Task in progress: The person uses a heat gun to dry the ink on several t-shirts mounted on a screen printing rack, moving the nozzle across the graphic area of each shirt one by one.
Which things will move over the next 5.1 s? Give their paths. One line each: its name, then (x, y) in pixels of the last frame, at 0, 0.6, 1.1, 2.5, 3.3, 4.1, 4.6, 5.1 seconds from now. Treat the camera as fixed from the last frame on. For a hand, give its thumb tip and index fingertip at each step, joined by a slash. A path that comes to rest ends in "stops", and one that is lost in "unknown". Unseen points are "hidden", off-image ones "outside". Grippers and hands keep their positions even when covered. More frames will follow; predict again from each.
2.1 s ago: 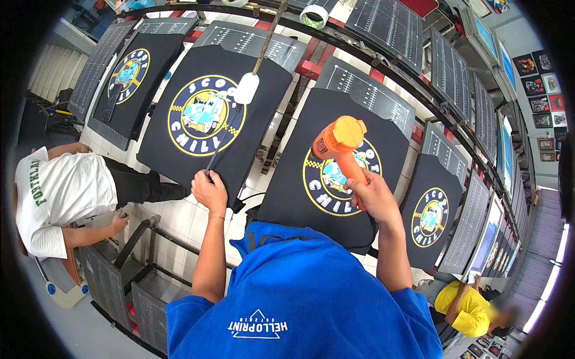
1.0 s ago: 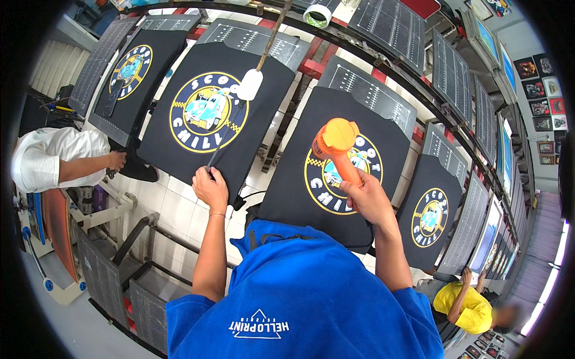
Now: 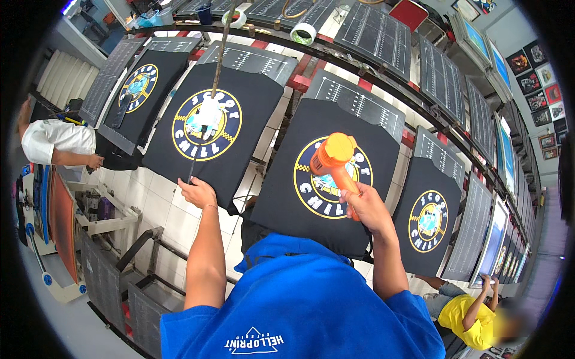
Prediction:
orange heat gun: (336, 161) (316, 150) (311, 156) (321, 164) (326, 176) (313, 187) (315, 188) (320, 184)
right hand: (343, 190)/(341, 192) (325, 182)/(323, 184) (320, 187)/(320, 187) (327, 196)/(326, 196) (330, 210)/(328, 205) (323, 219)/(320, 216) (324, 221)/(323, 216) (328, 218)/(326, 214)

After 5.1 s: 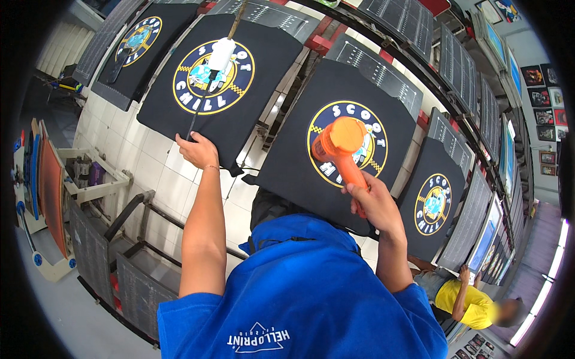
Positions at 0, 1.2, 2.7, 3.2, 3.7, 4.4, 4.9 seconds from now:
orange heat gun: (341, 148) (359, 143) (362, 159) (341, 165) (343, 174) (350, 161) (365, 157)
power cord with white socket: (221, 56) (221, 57) (215, 56) (220, 58) (237, 65) (226, 63) (223, 61)
left hand: (192, 133)/(177, 137) (192, 132)/(176, 135) (190, 133)/(176, 135) (189, 135)/(177, 135) (202, 147)/(190, 150) stops
right hand: (348, 186)/(345, 182) (362, 181)/(358, 182) (360, 195)/(356, 193) (344, 203)/(341, 196) (351, 211)/(348, 209) (361, 200)/(356, 195) (372, 191)/(367, 187)

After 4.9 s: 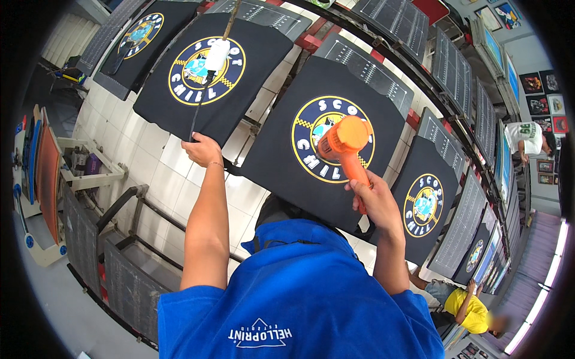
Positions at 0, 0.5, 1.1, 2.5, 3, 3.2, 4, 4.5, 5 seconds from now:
orange heat gun: (346, 146) (348, 146) (363, 155) (336, 162) (339, 168) (346, 163) (345, 175) (347, 169) (358, 166)
right hand: (352, 181)/(348, 177) (354, 180)/(350, 181) (366, 190)/(361, 184) (342, 199)/(339, 190) (349, 203)/(345, 194) (350, 203)/(347, 191) (354, 211)/(349, 200) (355, 205)/(351, 192) (362, 207)/(357, 195)

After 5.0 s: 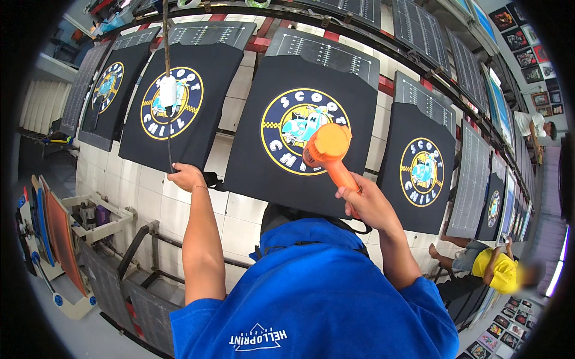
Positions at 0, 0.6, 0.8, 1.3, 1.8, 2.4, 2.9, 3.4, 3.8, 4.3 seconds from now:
orange heat gun: (329, 153) (336, 152) (339, 159) (348, 160) (355, 155) (353, 172) (360, 147) (361, 140) (365, 153) (373, 148)
power cord with white socket: (168, 92) (166, 93) (166, 94) (164, 96) (268, 63) (235, 56) (260, 43) stops
left hand: (173, 164)/(171, 174) (173, 165)/(172, 174) (173, 165)/(172, 174) (181, 176)/(190, 180) (241, 187)/(237, 194) (234, 150)/(238, 148) (263, 129)/(257, 110) stops
right hand: (342, 193)/(337, 181) (348, 191)/(344, 181) (353, 192)/(349, 189) (357, 194)/(353, 184) (357, 189)/(353, 185) (356, 206)/(351, 204) (354, 180)/(350, 179) (354, 172)/(352, 173) (361, 186)/(358, 185) (367, 180)/(363, 176)

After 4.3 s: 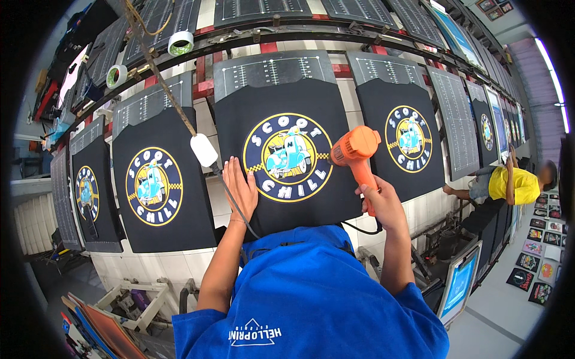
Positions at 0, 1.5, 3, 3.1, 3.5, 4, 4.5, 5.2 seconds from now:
orange heat gun: (357, 153) (358, 150) (359, 124) (357, 122) (343, 125) (345, 116) (338, 115) (339, 109)
power cord with white socket: (204, 151) (204, 151) (179, 181) (170, 189) (165, 199) (163, 200) (160, 201) (157, 202)
left hand: (249, 173)/(235, 159) (218, 183)/(225, 179) (200, 225)/(209, 233) (195, 228)/(202, 234) (186, 225)/(184, 228) (186, 227)/(190, 229) unknown
right hand: (363, 186)/(358, 182) (369, 182)/(363, 179) (368, 157)/(363, 156) (365, 157)/(361, 155) (359, 155)/(354, 153) (354, 151)/(350, 148) (352, 145)/(348, 143) (351, 140)/(346, 136)

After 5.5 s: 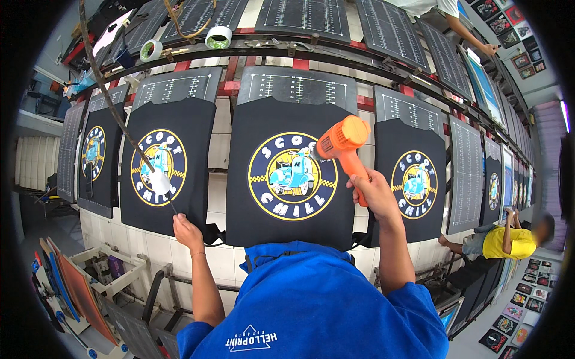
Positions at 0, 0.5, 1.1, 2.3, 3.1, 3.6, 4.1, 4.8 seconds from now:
orange heat gun: (344, 144) (350, 138) (343, 130) (317, 120) (268, 131) (312, 134) (334, 142) (287, 146)
power cord with white socket: (160, 183) (161, 181) (167, 180) (171, 183) (172, 183) (171, 183) (171, 183) (171, 176)
right hand: (352, 177)/(348, 170) (358, 174)/(354, 158) (340, 161)/(340, 152) (321, 151)/(321, 142) (277, 164)/(278, 154) (317, 164)/(317, 157) (329, 174)/(331, 166) (295, 180)/(295, 169)

